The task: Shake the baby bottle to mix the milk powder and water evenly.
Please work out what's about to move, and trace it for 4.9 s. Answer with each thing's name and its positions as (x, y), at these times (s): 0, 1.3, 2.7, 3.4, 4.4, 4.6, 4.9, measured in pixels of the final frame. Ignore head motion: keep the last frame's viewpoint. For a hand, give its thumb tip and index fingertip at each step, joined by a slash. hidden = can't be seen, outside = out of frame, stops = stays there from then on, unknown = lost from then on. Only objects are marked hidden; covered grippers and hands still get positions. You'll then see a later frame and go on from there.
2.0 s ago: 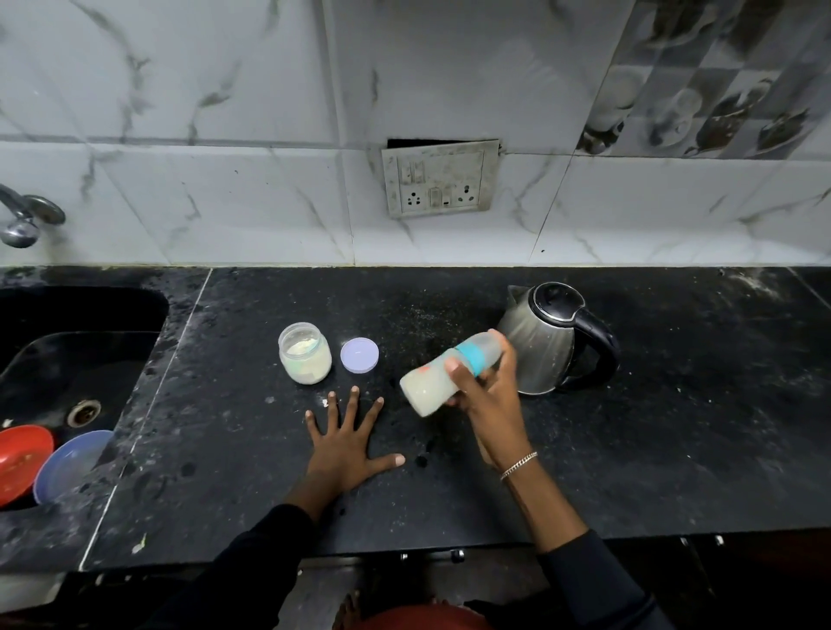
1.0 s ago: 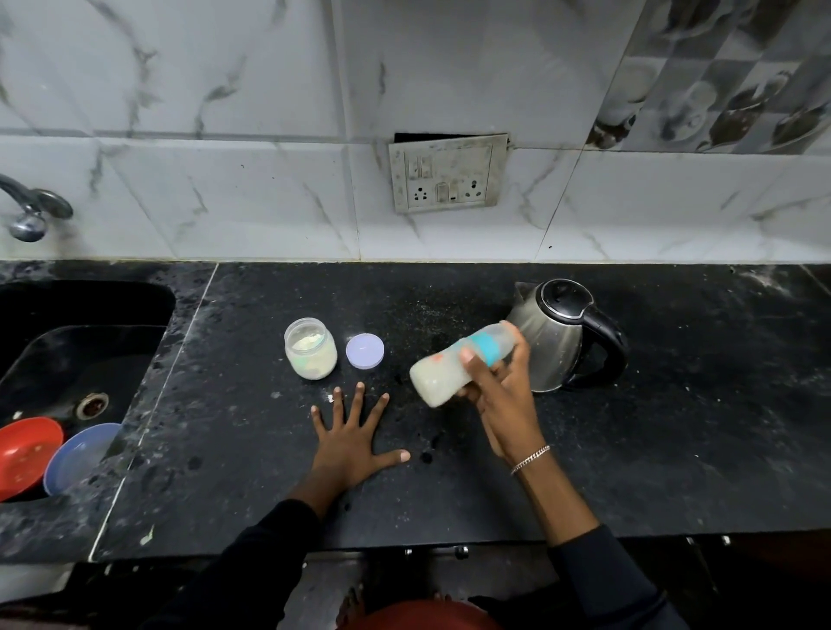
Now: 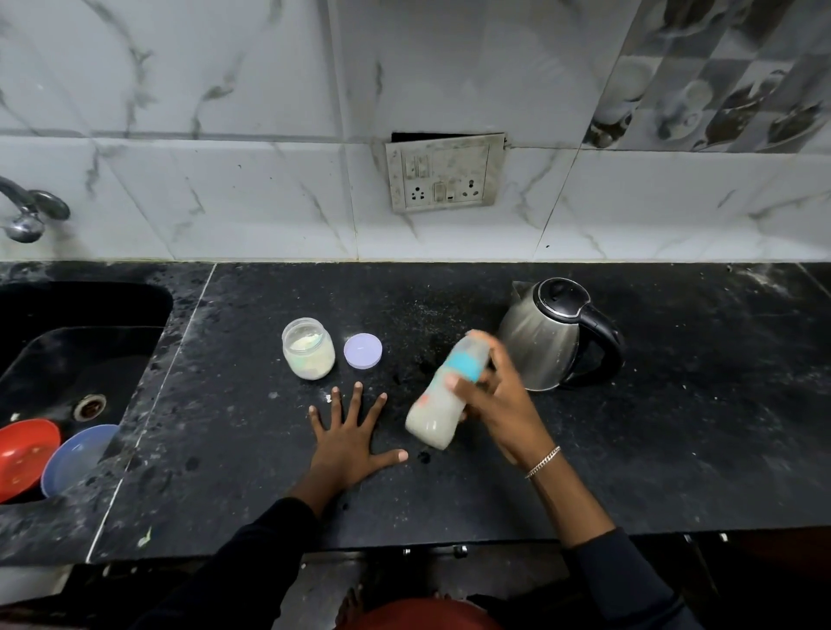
baby bottle with blue collar: (448, 392) (454, 384) (445, 397) (463, 369) (457, 375) (472, 363) (447, 386)
right hand: (447, 377)/(469, 335) (450, 368)/(473, 330) (444, 377)/(467, 339) (461, 355)/(484, 331) (453, 359)/(482, 328) (464, 355)/(492, 329) (444, 371)/(467, 336)

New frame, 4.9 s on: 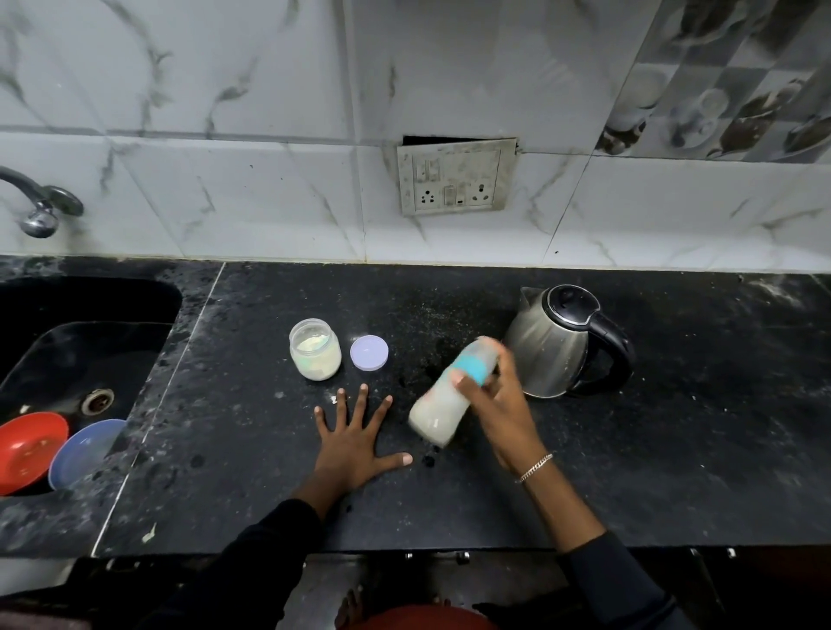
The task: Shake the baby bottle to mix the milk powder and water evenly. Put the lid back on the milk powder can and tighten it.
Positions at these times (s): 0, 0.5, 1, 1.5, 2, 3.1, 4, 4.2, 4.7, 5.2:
baby bottle with blue collar: (453, 392) (454, 388) (441, 404) (444, 350) (444, 330) (429, 328) stops
round lavender lid: (369, 352) (369, 352) (369, 352) (369, 352) (369, 352) (369, 352) (369, 352) (369, 352) (365, 355) (368, 289)
left hand: (411, 457)/(387, 396) (411, 456)/(387, 396) (410, 457)/(387, 396) (410, 456)/(386, 394) (408, 456)/(385, 393) (376, 434)/(343, 382) (327, 365)/(275, 328) (337, 369)/(283, 330) (338, 366)/(305, 332) (339, 371)/(306, 329)
right hand: (450, 376)/(474, 342) (455, 371)/(479, 337) (438, 392)/(462, 349) (431, 359)/(456, 329) (431, 340)/(455, 315) (405, 364)/(445, 301) (343, 365)/(356, 310) (348, 372)/(359, 320) (358, 374)/(359, 334) (351, 283)/(367, 262)

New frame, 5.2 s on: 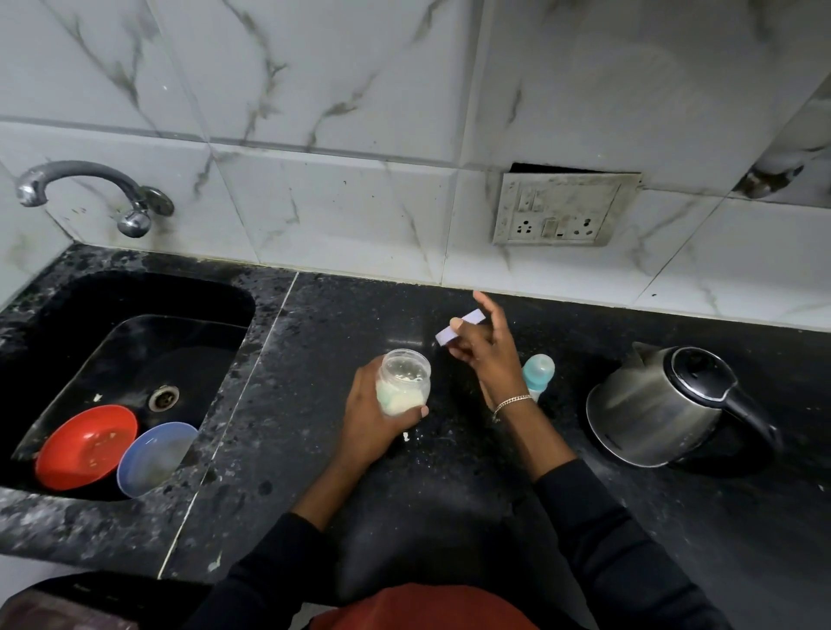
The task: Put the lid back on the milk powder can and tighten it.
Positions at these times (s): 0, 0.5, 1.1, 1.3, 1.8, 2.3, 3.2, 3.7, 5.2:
clear milk powder jar: (403, 384) (413, 407) (427, 460) (426, 463) (444, 462) (455, 451) (439, 461) (448, 403) (458, 391)
round lavender lid: (460, 326) (428, 372) (451, 419) (446, 423) (465, 429) (474, 421) (457, 431) (457, 386) (460, 368)
left hand: (423, 413)/(391, 362) (441, 435)/(406, 369) (443, 485)/(439, 410) (441, 492)/(436, 420) (462, 496)/(452, 413) (475, 486)/(460, 405) (459, 493)/(459, 426) (474, 438)/(449, 372) (532, 521)/(509, 450)
right hand: (451, 324)/(468, 300) (416, 397)/(440, 378) (436, 446)/(439, 419) (427, 393)/(484, 449) (446, 388)/(502, 441) (476, 382)/(516, 436) (439, 443)/(451, 401) (452, 416)/(468, 358) (711, 455)/(755, 435)

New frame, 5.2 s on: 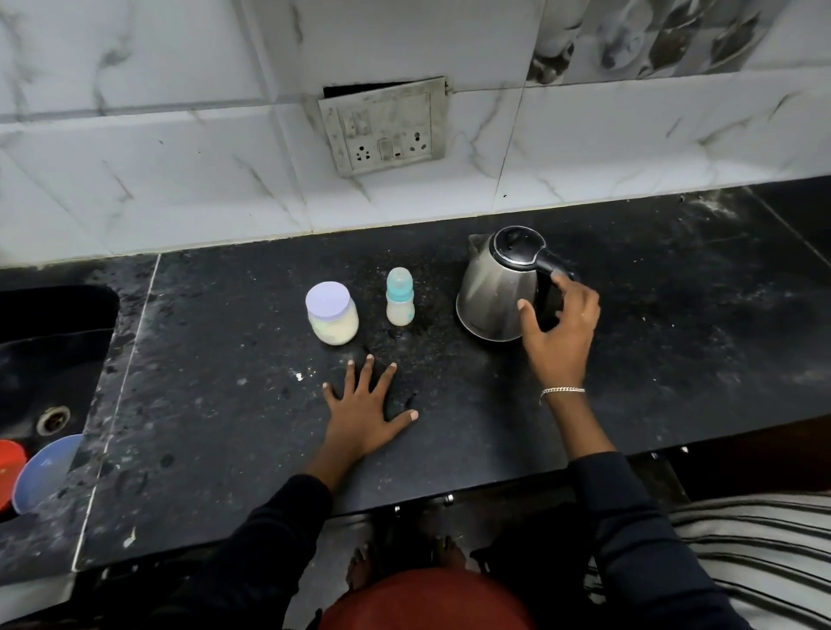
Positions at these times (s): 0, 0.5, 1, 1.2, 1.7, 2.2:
steel electric kettle: (506, 284) (510, 284) (505, 273) (488, 245) (405, 212) (380, 222)
right hand: (524, 306)/(552, 281) (546, 301)/(550, 293) (544, 297)/(553, 288) (531, 266)/(536, 256) (448, 225)/(445, 216) (421, 230)/(422, 222)

